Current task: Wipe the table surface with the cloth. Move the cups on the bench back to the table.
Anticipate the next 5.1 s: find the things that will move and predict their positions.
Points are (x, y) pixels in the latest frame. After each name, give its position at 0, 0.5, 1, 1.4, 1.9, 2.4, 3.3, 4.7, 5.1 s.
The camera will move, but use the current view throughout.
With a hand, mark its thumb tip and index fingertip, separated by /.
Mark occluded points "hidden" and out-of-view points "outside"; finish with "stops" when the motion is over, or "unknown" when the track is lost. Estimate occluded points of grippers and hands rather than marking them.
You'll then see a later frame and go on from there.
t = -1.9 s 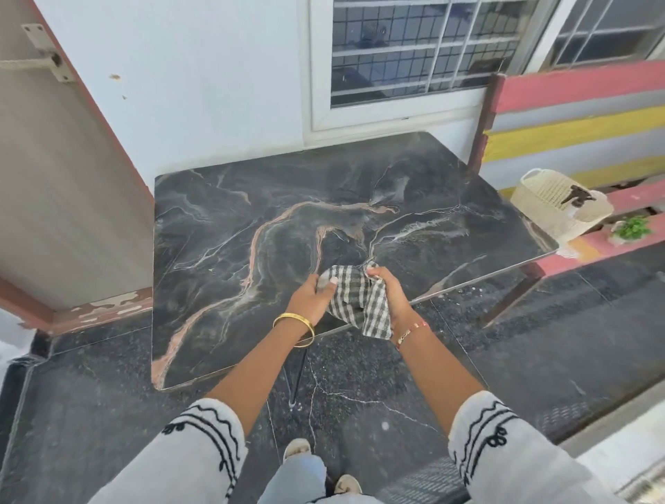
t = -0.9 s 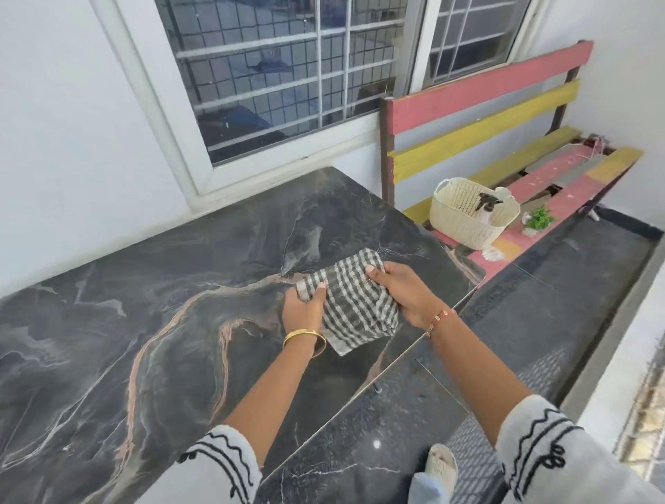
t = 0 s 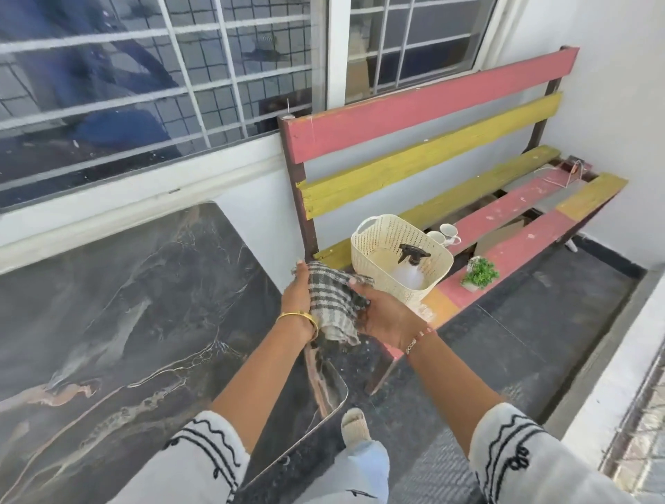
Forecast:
black and white checkered cloth: (335, 300) (367, 236) (385, 215) (386, 238) (382, 254) stops
white ceramic cup: (435, 240) (435, 240) (435, 240) (435, 240) (435, 240) (435, 240) (437, 236) (400, 201) (311, 289)
white ceramic cup: (449, 234) (449, 234) (449, 234) (449, 234) (449, 234) (449, 234) (448, 230) (421, 176) (341, 237)
left hand: (306, 251)/(321, 275) (356, 238)/(351, 234) (377, 208)/(371, 214) (381, 240)/(371, 245) (374, 253)/(365, 255) (390, 227)/(384, 225) (451, 240)/(439, 244) (408, 216)/(416, 233) (321, 303)/(331, 318)
right hand: (345, 284)/(339, 290) (377, 235)/(380, 232) (390, 206)/(391, 205) (396, 233)/(392, 231) (396, 249)/(390, 248) (406, 223)/(398, 222) (461, 237)/(459, 236) (421, 193)/(429, 205) (337, 257)/(362, 267)

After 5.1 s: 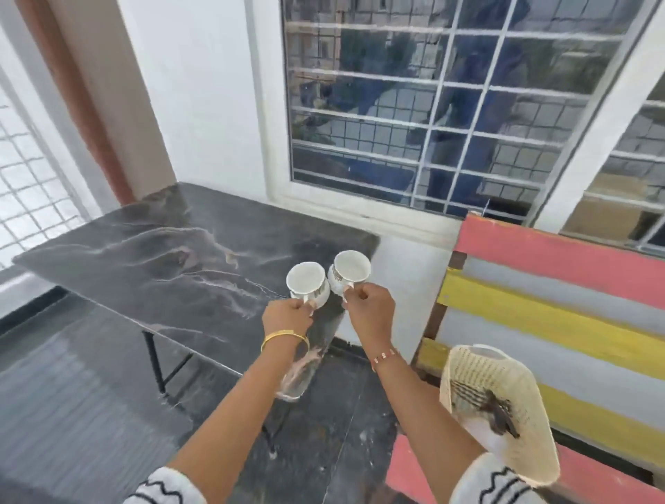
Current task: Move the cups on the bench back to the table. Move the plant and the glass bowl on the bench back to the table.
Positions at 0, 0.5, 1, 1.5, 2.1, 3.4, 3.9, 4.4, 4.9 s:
white ceramic cup: (309, 285) (207, 257) (180, 235) stops
white ceramic cup: (350, 272) (243, 245) (216, 227) (217, 236) (234, 252) stops
left hand: (310, 301)/(310, 319) (210, 269)/(211, 279) (179, 244)/(174, 246) (169, 241)/(162, 243) (165, 236)/(165, 245) (259, 307)/(276, 313) (384, 427)/(396, 424) (544, 502)/(545, 499) outside
right hand: (348, 289)/(353, 308) (241, 255)/(242, 264) (215, 232)/(207, 237) (209, 241)/(198, 246) (222, 258)/(220, 264) (307, 344)/(331, 346) (414, 463)/(441, 466) outside outside

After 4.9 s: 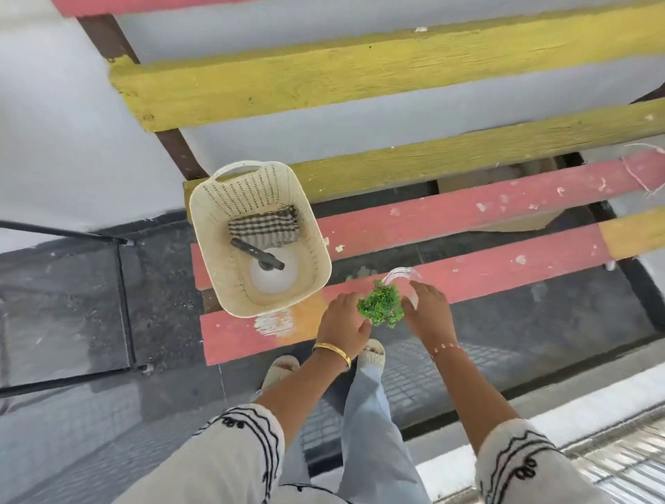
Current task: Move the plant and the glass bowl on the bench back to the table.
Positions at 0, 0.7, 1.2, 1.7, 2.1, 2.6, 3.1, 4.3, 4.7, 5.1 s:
small green plant in white pot: (380, 304) (385, 303) (382, 311) (363, 327) (269, 393) (33, 482) outside outside outside outside
clear glass bowl: (402, 287) (404, 289) (401, 290) (383, 304) (296, 350) (100, 384) outside outside outside outside
left hand: (368, 319)/(362, 294) (391, 322)/(370, 284) (379, 322)/(368, 297) (358, 339)/(352, 327) (265, 412)/(259, 397) (71, 495)/outside outside outside outside outside
right hand: (405, 299)/(413, 281) (424, 294)/(421, 278) (424, 298)/(412, 284) (403, 317)/(392, 303) (319, 362)/(304, 347) (119, 377)/(106, 378) outside outside outside outside

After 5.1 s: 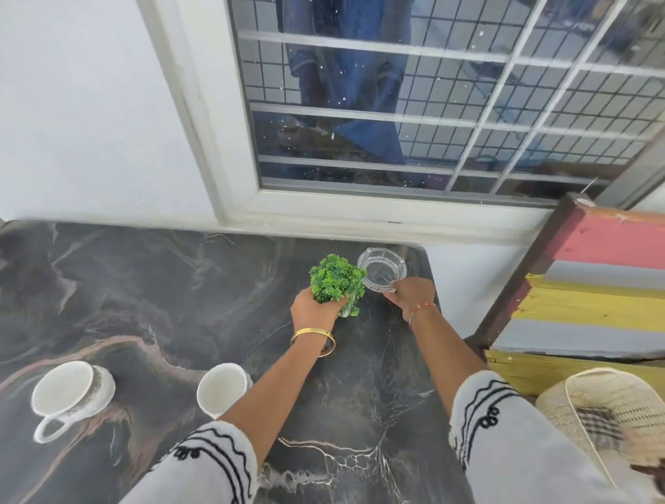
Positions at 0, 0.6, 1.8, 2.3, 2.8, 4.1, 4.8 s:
white ceramic cup: (73, 393) (73, 393) (73, 393) (73, 393) (73, 393) (73, 393) (81, 382)
small green plant in white pot: (338, 283) (328, 297) outside outside outside outside outside
left hand: (345, 294)/(334, 290) (336, 312)/(321, 296) outside outside outside outside (82, 405)/(73, 362)
right hand: (393, 271)/(390, 279) (341, 266)/(332, 284) outside outside outside (54, 265)/(85, 282) (189, 399)/(235, 358)

